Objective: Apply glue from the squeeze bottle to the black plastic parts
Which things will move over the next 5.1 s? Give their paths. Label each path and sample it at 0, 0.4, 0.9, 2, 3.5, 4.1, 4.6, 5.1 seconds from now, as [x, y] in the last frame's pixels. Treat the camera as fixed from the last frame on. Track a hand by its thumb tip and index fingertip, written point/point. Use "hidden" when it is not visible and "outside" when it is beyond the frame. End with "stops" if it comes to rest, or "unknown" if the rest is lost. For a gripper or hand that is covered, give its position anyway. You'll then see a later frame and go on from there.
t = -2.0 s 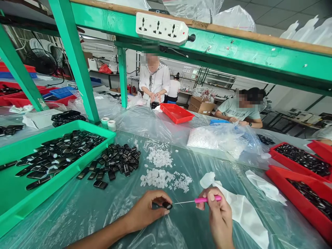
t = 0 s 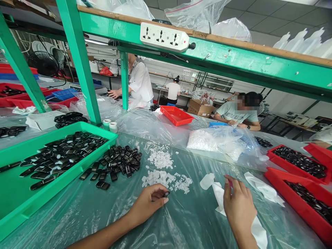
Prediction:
pink-handled pick tool: [229, 183] [221, 189] [222, 194] stops
black plastic shell: [164, 194] [160, 180] [163, 188] [166, 200] [163, 190] [165, 198] [166, 201] [168, 204]
small white plastic insert: hidden hidden hidden [172, 197] hidden [172, 197] [174, 201] [174, 204]
left hand: [169, 197]/[170, 196] [163, 184]/[163, 183] [165, 185]/[167, 187] [171, 203]/[173, 204] [167, 192]/[168, 199] [171, 199]/[174, 201] [173, 203]/[175, 210] [172, 205]/[173, 217]
right hand: [227, 183]/[225, 177] [209, 183]/[211, 180] [172, 195]/[162, 190] [175, 196]/[172, 198] [176, 190]/[170, 188] [178, 194]/[175, 198] [176, 197]/[174, 202] [177, 201]/[173, 200]

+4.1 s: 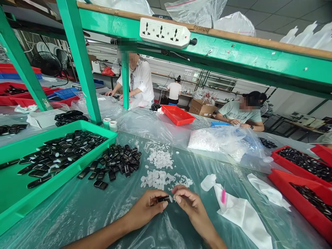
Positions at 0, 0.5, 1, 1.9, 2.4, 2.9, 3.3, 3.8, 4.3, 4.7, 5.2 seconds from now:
black plastic shell: [163, 199] [165, 203] [166, 206] [164, 195] [153, 172] hidden hidden hidden hidden hidden hidden
black plastic shell: hidden hidden hidden hidden hidden hidden hidden hidden [138, 166] [165, 175] [151, 171]
small white plastic insert: [171, 199] [173, 203] [173, 206] hidden hidden hidden hidden hidden hidden hidden hidden
left hand: [169, 201]/[173, 203] [171, 205]/[174, 213] [171, 207]/[171, 220] [163, 188]/[170, 187] [156, 174]/[157, 168] [91, 137]/[82, 129] [123, 169]/[127, 168] [130, 172]/[132, 166] [144, 166]/[142, 166] [166, 168]/[171, 170] [158, 169]/[158, 169]
right hand: [177, 196]/[174, 200] [175, 199]/[173, 204] [176, 203]/[171, 202] [188, 186]/[181, 188] [183, 194]/[178, 195] [182, 197]/[176, 198] [180, 198]/[175, 200] [192, 192]/[187, 193] [195, 197]/[190, 193] [195, 203]/[190, 200] [192, 203]/[187, 200]

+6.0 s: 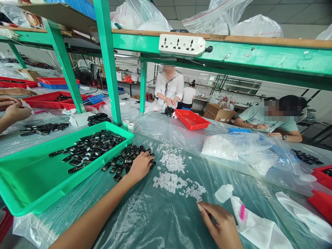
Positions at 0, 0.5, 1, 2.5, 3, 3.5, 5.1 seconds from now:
black plastic shell: [152, 163] [160, 165] [170, 173] [146, 169] hidden hidden hidden
left hand: [151, 163]/[154, 159] [162, 167]/[164, 164] [173, 177]/[172, 173] [151, 172]/[150, 167] outside/[148, 238] outside [128, 172]/[131, 173]

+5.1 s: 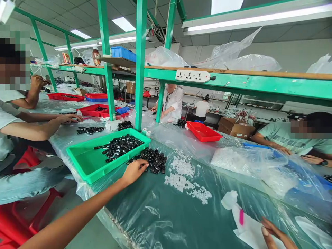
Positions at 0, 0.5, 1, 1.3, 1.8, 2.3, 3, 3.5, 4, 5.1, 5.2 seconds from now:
pink-handled pick tool: [241, 216] [241, 216] [241, 216] [241, 216] [241, 216] [241, 216] [242, 218] [262, 215] [270, 217] [206, 228] [205, 228]
black plastic shell: hidden hidden [136, 171] [120, 194] [145, 180] [161, 181] [181, 199] [174, 207] [174, 203] [176, 206] [176, 206]
small white plastic insert: hidden hidden hidden hidden hidden [162, 185] [171, 200] [178, 211] [177, 206] hidden hidden
left hand: [148, 164]/[149, 166] [149, 160]/[149, 157] [143, 159]/[143, 160] [119, 182]/[133, 184] [148, 167]/[154, 176] [167, 172]/[162, 179] [187, 204]/[184, 205] [181, 212]/[181, 210] [182, 208]/[183, 203] [177, 210]/[183, 206] [177, 210]/[183, 206]

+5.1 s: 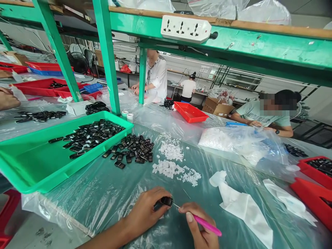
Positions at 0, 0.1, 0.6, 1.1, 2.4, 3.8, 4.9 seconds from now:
pink-handled pick tool: [200, 221] [199, 221] [196, 228] [184, 237] [199, 221] [198, 206] [201, 206]
left hand: [168, 206]/[174, 200] [168, 205]/[174, 200] [168, 206]/[173, 202] [171, 206]/[172, 204] [171, 207]/[175, 200] [171, 213]/[169, 196] [172, 210]/[174, 201]
right hand: [189, 214]/[182, 213] [187, 214]/[180, 213] [183, 218]/[176, 215] [176, 222]/[169, 215] [187, 213]/[180, 213] [186, 201]/[183, 203] [189, 202]/[184, 201]

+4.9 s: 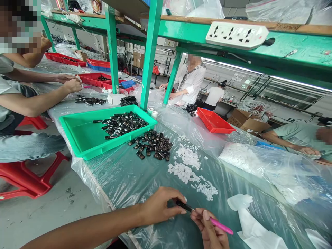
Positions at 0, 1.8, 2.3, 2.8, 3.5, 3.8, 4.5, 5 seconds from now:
pink-handled pick tool: [215, 222] hidden outside [204, 246] [211, 239] [213, 238] [210, 245] [212, 246]
black plastic shell: [184, 205] [181, 211] [180, 218] [181, 219] [181, 221] stops
left hand: [187, 213]/[189, 205] [183, 216]/[188, 216] [181, 220]/[191, 224] [183, 224]/[190, 224] [184, 226]/[191, 226] stops

